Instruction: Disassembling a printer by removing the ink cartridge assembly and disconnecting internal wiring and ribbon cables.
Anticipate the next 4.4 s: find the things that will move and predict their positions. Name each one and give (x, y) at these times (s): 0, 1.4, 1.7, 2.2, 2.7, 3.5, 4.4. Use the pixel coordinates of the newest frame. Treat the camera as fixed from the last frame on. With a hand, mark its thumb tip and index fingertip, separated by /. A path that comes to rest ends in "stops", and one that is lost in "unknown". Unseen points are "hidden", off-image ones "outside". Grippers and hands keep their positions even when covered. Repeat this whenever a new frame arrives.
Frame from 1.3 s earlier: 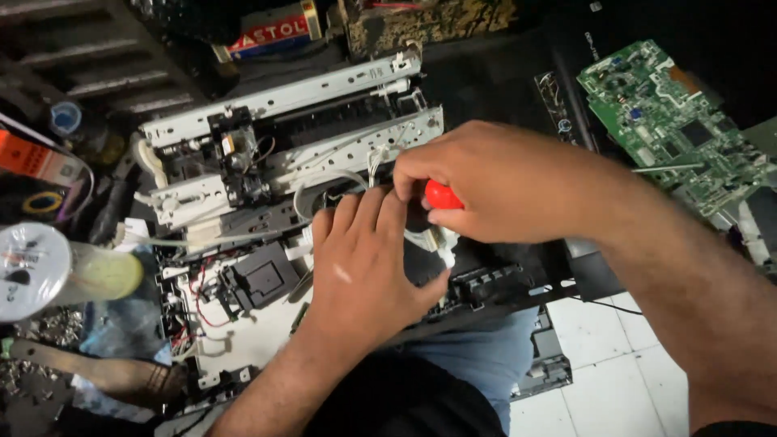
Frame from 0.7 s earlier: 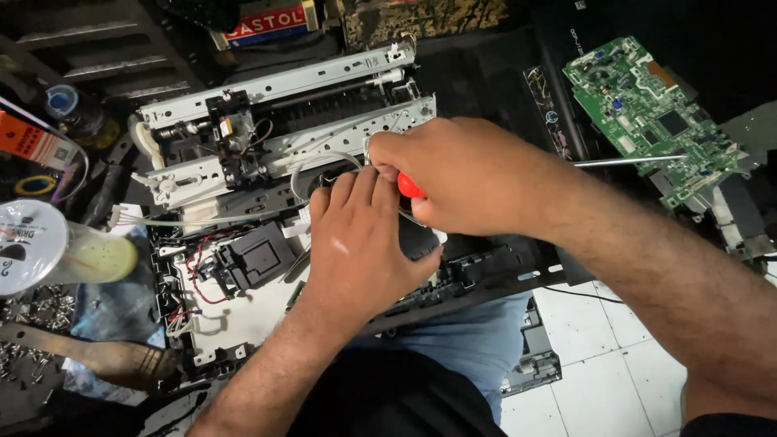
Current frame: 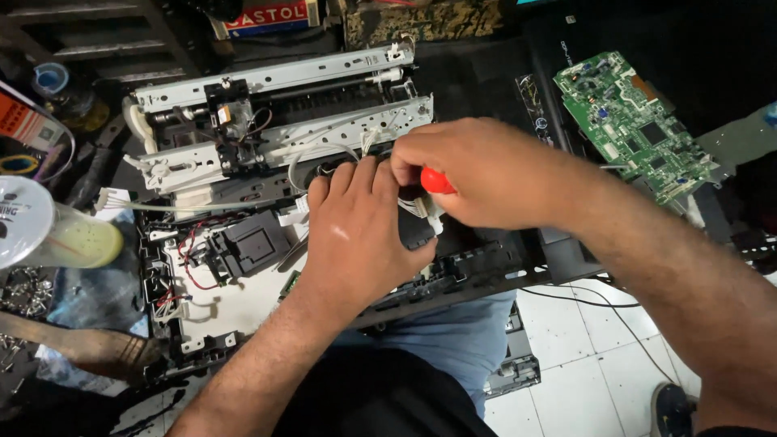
red-handled screwdriver: (436, 182) (481, 184) (465, 215) (538, 185) (529, 201) (428, 119) (506, 56)
black ink cartridge assembly: (403, 225) (424, 174) (426, 173) (496, 132) (484, 134) (362, 116) (317, 149)
left hand: (428, 239)/(392, 192) (445, 202)/(398, 151) (454, 175)/(405, 160) unknown
right hand: (445, 190)/(414, 189) (442, 237)/(437, 108) (411, 234)/(454, 128) (479, 179)/(526, 172) (469, 185)/(518, 196) (369, 157)/(383, 75) outside

